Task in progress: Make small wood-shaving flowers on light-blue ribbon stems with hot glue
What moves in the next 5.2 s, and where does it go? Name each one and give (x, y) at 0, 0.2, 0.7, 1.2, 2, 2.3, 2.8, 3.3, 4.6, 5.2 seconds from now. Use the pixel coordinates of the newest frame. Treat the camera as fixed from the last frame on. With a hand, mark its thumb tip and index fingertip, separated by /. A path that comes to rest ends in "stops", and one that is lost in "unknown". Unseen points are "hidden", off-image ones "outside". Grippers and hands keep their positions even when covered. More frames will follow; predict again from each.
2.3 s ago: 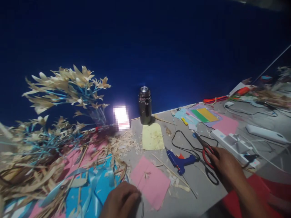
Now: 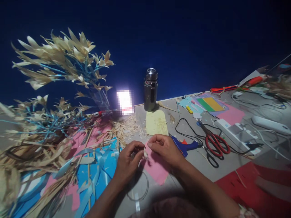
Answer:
small wood-shaving flower: (145, 154) (146, 157) (145, 153) (135, 143) (138, 146) (139, 146) (129, 143) (126, 144) (129, 143) (129, 143)
left hand: (142, 150)/(144, 150) (140, 149)/(142, 151) (142, 150)/(145, 156) (139, 144)/(137, 147) (141, 148)/(141, 150) (140, 149)/(140, 147) (131, 143)/(131, 143) (126, 143)/(127, 143) (131, 144)/(131, 146) (133, 145)/(131, 147)
right hand: (147, 147)/(149, 148) (148, 145)/(150, 147) (155, 143)/(156, 146) (147, 145)/(148, 148) (144, 146)/(146, 150) (145, 145)/(147, 148) (142, 149)/(142, 152) (137, 155)/(136, 158) (140, 154)/(139, 158) (141, 154)/(139, 158)

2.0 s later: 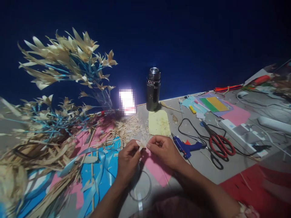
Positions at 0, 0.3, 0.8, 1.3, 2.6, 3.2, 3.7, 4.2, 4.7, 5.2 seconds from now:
small wood-shaving flower: (141, 146) (141, 146) (132, 142) (129, 144) (132, 143) (132, 143) (132, 143) (134, 144) stops
left hand: (144, 148)/(144, 150) (143, 149)/(143, 146) (134, 143)/(134, 143) (129, 143)/(130, 143) (134, 144)/(134, 145) (136, 145)/(134, 146) (137, 144)/(137, 145) (138, 144)/(138, 145) (140, 148)/(137, 149) (140, 147)/(138, 148)
right hand: (147, 146)/(149, 149) (148, 145)/(150, 148) (145, 149)/(145, 152) (140, 154)/(139, 158) (143, 154)/(142, 158) (144, 154)/(142, 158) (144, 153)/(143, 159) (143, 153)/(143, 159) (146, 157)/(146, 161) (147, 157)/(147, 162)

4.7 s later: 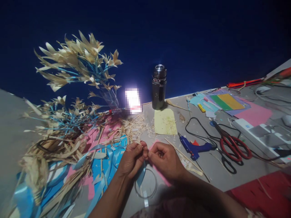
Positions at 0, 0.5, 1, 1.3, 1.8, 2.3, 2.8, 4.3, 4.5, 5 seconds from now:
small wood-shaving flower: (139, 144) (139, 144) (140, 144) (140, 144) (141, 143) (143, 143) (141, 143) (151, 148) (151, 146) (141, 142)
left hand: (145, 147)/(143, 147) (145, 147)/(143, 147) (145, 147)/(143, 149) (145, 146)/(143, 148) (145, 145)/(143, 150) (147, 146)/(145, 150) (146, 145)/(145, 150) (152, 150)/(151, 155) (152, 149)/(151, 154) (144, 143)/(143, 146)
right hand: (151, 156)/(151, 160) (153, 156)/(153, 161) (152, 157)/(152, 161) (151, 158)/(150, 162) (151, 158)/(150, 161) (149, 155)/(148, 159) (150, 156)/(149, 160) (154, 146)/(154, 148) (155, 146)/(154, 145) (151, 152)/(150, 157)

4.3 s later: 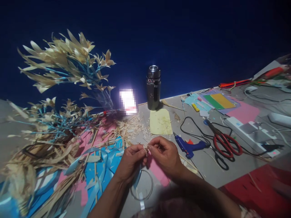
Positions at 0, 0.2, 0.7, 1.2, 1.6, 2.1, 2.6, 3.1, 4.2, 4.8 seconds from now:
small wood-shaving flower: (145, 149) (146, 147) (136, 143) (135, 143) (134, 143) (135, 143) (135, 143) (135, 143) (139, 143) (137, 146)
left hand: (147, 151)/(146, 156) (147, 150)/(146, 155) (138, 145)/(138, 147) (139, 145)/(139, 147) (140, 143)/(139, 146) (139, 143)/(139, 145) (141, 144)/(139, 145) (141, 144)/(140, 147) (141, 146)/(142, 145) (144, 147)/(143, 149)
right hand: (149, 147)/(149, 149) (150, 146)/(148, 146) (146, 153)/(145, 158) (146, 153)/(145, 157) (146, 153)/(145, 158) (144, 153)/(144, 157) (145, 153)/(143, 157) (145, 154)/(144, 158) (148, 151)/(147, 157) (147, 153)/(145, 159)

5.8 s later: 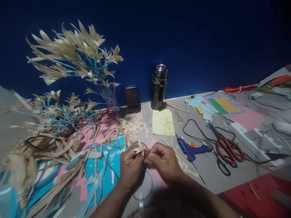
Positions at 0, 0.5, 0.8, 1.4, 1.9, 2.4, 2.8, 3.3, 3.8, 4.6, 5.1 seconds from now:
small wood-shaving flower: (140, 149) (138, 152) (135, 149) (136, 146) (140, 153) (141, 155) (137, 148) (141, 153) (142, 157) (142, 153) (140, 152)
left hand: (149, 151)/(148, 155) (148, 151)/(147, 152) (147, 150)/(146, 158) (144, 148)/(145, 151) (145, 152)/(146, 157) (148, 154)/(150, 157) (146, 149)/(147, 149) (147, 153)/(149, 157) (151, 155)/(150, 155) (143, 154)/(147, 159) (145, 151)/(148, 155)
right hand: (148, 156)/(150, 160) (149, 150)/(149, 155) (150, 153)/(147, 158) (149, 153)/(147, 155) (149, 153)/(148, 160) (151, 153)/(150, 160) (149, 152)/(149, 159) (147, 155)/(149, 159) (153, 151)/(151, 155) (150, 151)/(146, 156) (150, 151)/(147, 156)

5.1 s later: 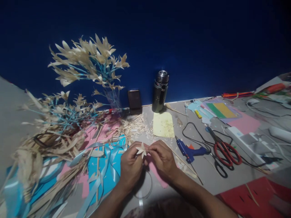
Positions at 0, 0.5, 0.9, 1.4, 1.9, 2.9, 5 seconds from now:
small wood-shaving flower: (142, 151) (141, 147) (140, 145) (148, 145) (148, 148) (139, 148) hidden
left hand: (146, 150)/(150, 153) (149, 150)/(149, 149) (147, 148)/(145, 156) (145, 150)/(146, 155) (146, 151)/(149, 151) (147, 152)/(143, 154) unknown
right hand: (151, 150)/(148, 155) (148, 152)/(148, 154) (148, 155)/(146, 162) (154, 144)/(152, 146) (152, 147)/(151, 151) (149, 162)/(145, 161) (154, 174)/(150, 174)

